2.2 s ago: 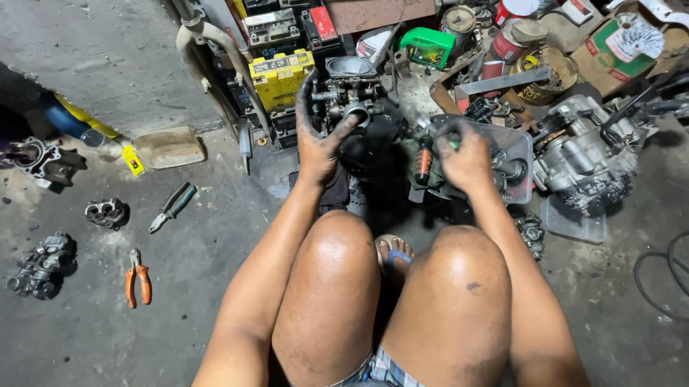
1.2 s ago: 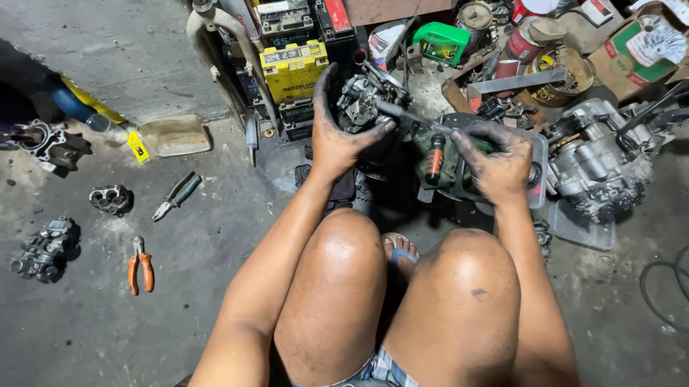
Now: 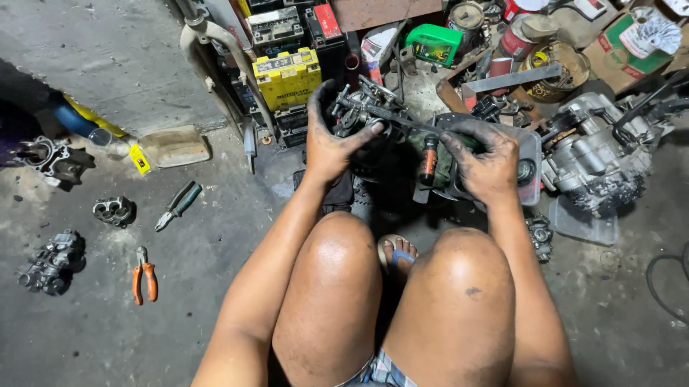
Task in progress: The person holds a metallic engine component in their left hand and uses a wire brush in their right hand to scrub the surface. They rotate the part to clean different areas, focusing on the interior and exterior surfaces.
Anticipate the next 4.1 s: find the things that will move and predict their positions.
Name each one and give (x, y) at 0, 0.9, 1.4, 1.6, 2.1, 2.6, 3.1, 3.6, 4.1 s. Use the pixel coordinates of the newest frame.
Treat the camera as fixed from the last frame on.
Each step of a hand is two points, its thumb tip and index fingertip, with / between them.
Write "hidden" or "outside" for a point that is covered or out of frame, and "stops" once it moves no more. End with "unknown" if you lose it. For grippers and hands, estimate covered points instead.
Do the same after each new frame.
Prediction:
metal carburetor body: (361, 110) (366, 112) (356, 106) (355, 105) (346, 102) (341, 99) (341, 100) (334, 98) (350, 104)
green-handled wire brush: (422, 127) (424, 123) (424, 141) (417, 143) (409, 130) (423, 113) (416, 116) (414, 114) (419, 111)
left hand: (377, 128)/(324, 83) (383, 126)/(338, 83) (373, 121)/(315, 84) (374, 125)/(317, 84) (368, 121)/(308, 79) (372, 123)/(306, 73) (373, 124)/(306, 74) (366, 121)/(295, 75) (379, 133)/(308, 72)
right hand: (443, 135)/(449, 130) (436, 128)/(440, 127) (436, 151)/(436, 145) (431, 149)/(438, 139) (425, 141)/(426, 134) (441, 122)/(446, 125) (433, 126)/(442, 121) (436, 130)/(443, 125) (439, 126)/(443, 127)

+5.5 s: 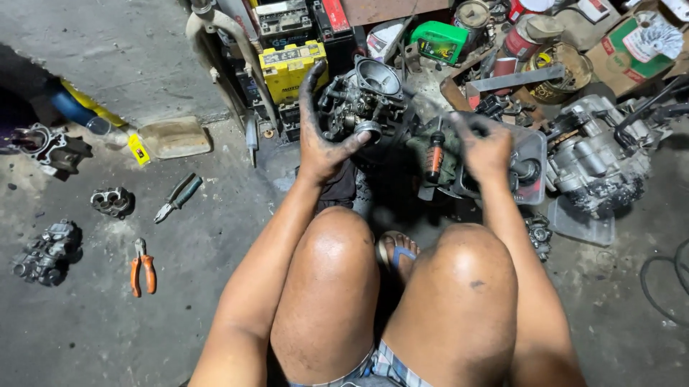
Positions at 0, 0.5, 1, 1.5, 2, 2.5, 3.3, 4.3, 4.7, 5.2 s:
metal carburetor body: (362, 102) (360, 103) (369, 108) (375, 110) (370, 110) (344, 96) (330, 101) (337, 100) (385, 127) (385, 131)
green-handled wire brush: (436, 111) (430, 113) (437, 119) (437, 118) (439, 120) (415, 144) (431, 111) (432, 108) (423, 107) (413, 109)
left hand: (370, 135)/(318, 69) (369, 136)/(320, 71) (373, 134)/(332, 71) (377, 133)/(340, 74) (364, 126)/(333, 76) (313, 101)/(324, 92) (288, 91)/(328, 83) (299, 93)/(343, 96) (360, 92)/(378, 103) (359, 92)/(384, 114)
right hand: (455, 118)/(459, 128) (457, 125)/(460, 125) (461, 133)/(468, 131) (455, 133)/(461, 132) (456, 123)/(459, 135) (429, 153)/(429, 148) (448, 125)/(449, 125) (454, 121)/(457, 119) (416, 133)/(431, 113) (421, 132)/(421, 122)

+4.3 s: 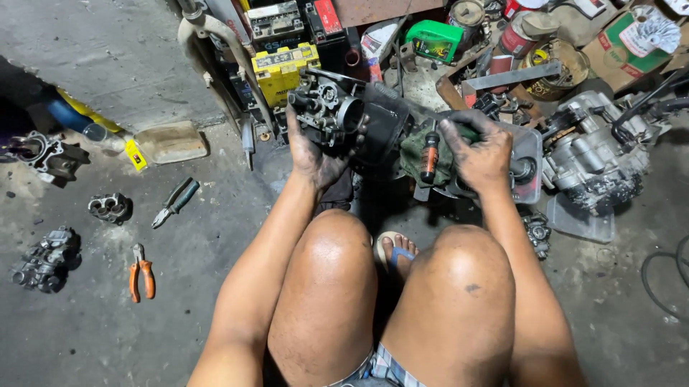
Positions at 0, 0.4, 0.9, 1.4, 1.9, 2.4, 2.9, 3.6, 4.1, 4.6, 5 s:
metal carburetor body: (327, 105) (377, 131) (377, 135) (391, 125) (364, 106) (363, 105) (353, 102) (338, 96) (344, 97) (352, 102) (340, 95)
green-handled wire brush: (422, 111) (413, 110) (404, 112) (438, 77) (419, 122) (436, 113) (418, 115) (414, 115) (417, 115) (419, 116) (420, 120)
left hand: (289, 99)/(334, 101) (350, 97)/(369, 107) (349, 97)/(376, 118) (412, 158)/(369, 100) (368, 122)/(356, 125) (366, 121)/(348, 120) (362, 116)/(327, 116) (348, 109)/(333, 109) (349, 113)/(329, 113) (357, 120)/(332, 113) (351, 111)/(333, 106)
right hand: (445, 124)/(447, 122) (407, 137)/(421, 116) (412, 135)/(413, 125) (424, 113)/(424, 125) (436, 134)/(437, 132) (457, 132)/(456, 131) (435, 128)/(437, 125) (438, 130)/(436, 132) (438, 128)/(438, 130) (437, 130)/(436, 131) (441, 132)/(441, 135)

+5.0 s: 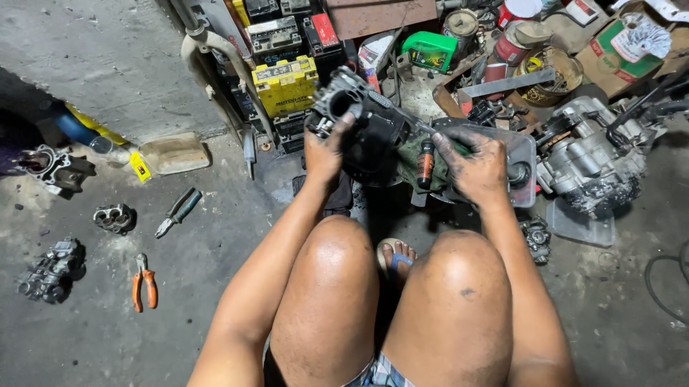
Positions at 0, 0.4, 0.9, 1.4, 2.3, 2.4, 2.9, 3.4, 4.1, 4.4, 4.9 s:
metal carburetor body: (339, 101) (333, 100) (340, 100) (337, 97) (352, 106) (353, 107) (343, 101) (336, 97) (338, 99) (354, 105) (360, 109)
green-handled wire brush: (418, 125) (425, 122) (413, 122) (429, 119) (412, 143) (412, 139) (408, 138) (411, 137) (426, 133) (413, 134) (415, 139)
left hand: (350, 116)/(333, 111) (344, 112)/(328, 111) (345, 122)/(325, 110) (347, 118)/(328, 104) (379, 135)/(313, 95) (383, 136)/(317, 95) (373, 131)/(314, 98) (339, 122)/(317, 108) (343, 119)/(305, 101) (377, 131)/(320, 95) (382, 135)/(323, 94)
right hand: (439, 136)/(439, 139) (440, 134)/(441, 137) (434, 135)/(434, 139) (452, 136)/(453, 138) (418, 159)/(425, 146) (424, 151)/(428, 146) (431, 146)/(430, 163) (429, 151)/(429, 139) (449, 147)/(454, 142) (431, 146)/(428, 136) (423, 150)/(428, 141)

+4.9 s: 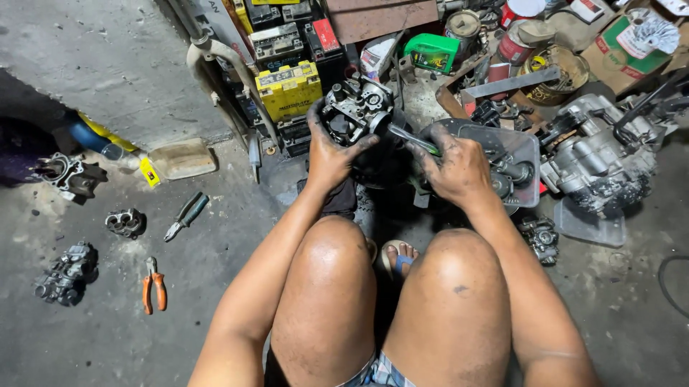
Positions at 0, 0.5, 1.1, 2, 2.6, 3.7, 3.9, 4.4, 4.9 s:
metal carburetor body: (356, 111) (354, 108) (353, 108) (356, 111) (359, 112) (334, 104) (332, 102) (338, 105) (359, 114)
green-handled wire brush: (412, 139) (403, 144) (406, 143) (403, 148) (400, 150) (399, 154) (398, 157) (418, 139) (407, 149)
left hand: (379, 136)/(321, 97) (379, 137)/(316, 98) (377, 142)/(312, 94) (377, 147)/(315, 94) (377, 148)/(314, 93) (301, 111)/(329, 115) (302, 104)/(331, 108) (334, 125)/(319, 111) (379, 139)/(320, 101)
right hand: (420, 150)/(425, 141) (403, 146)/(413, 160) (404, 149)/(402, 138) (393, 151)/(394, 149) (401, 147)/(392, 155) (412, 163)/(414, 149) (411, 165)/(411, 152) (437, 151)/(440, 142) (421, 157)/(419, 156)

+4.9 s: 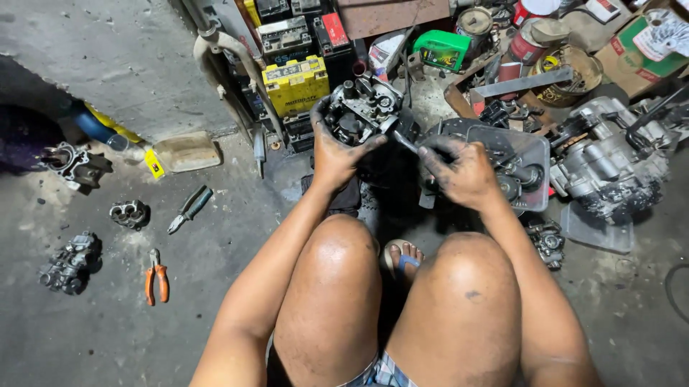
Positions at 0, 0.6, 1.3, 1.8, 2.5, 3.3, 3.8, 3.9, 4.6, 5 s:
metal carburetor body: (364, 110) (372, 116) (362, 113) (367, 114) (341, 103) (335, 111) (334, 102) (332, 105) (333, 102) (340, 108)
green-handled wire brush: (412, 146) (411, 148) (409, 149) (416, 148) (421, 149) (412, 133) (402, 139) (396, 143) (403, 142) (398, 137)
left hand: (384, 135)/(324, 95) (392, 144)/(335, 99) (385, 135)/(326, 97) (393, 137)/(334, 99) (326, 118)/(315, 113) (304, 114)/(340, 109) (332, 119)/(324, 111) (336, 120)/(318, 112) (314, 119)/(325, 110) (329, 120)/(323, 116)
right hand: (427, 155)/(425, 154) (416, 154)/(414, 152) (413, 163)/(415, 155) (418, 156)/(421, 148) (430, 153)/(432, 146) (433, 146)/(435, 137) (416, 151)/(415, 141) (414, 155)/(412, 151) (423, 159)/(426, 154) (412, 150)/(414, 144)

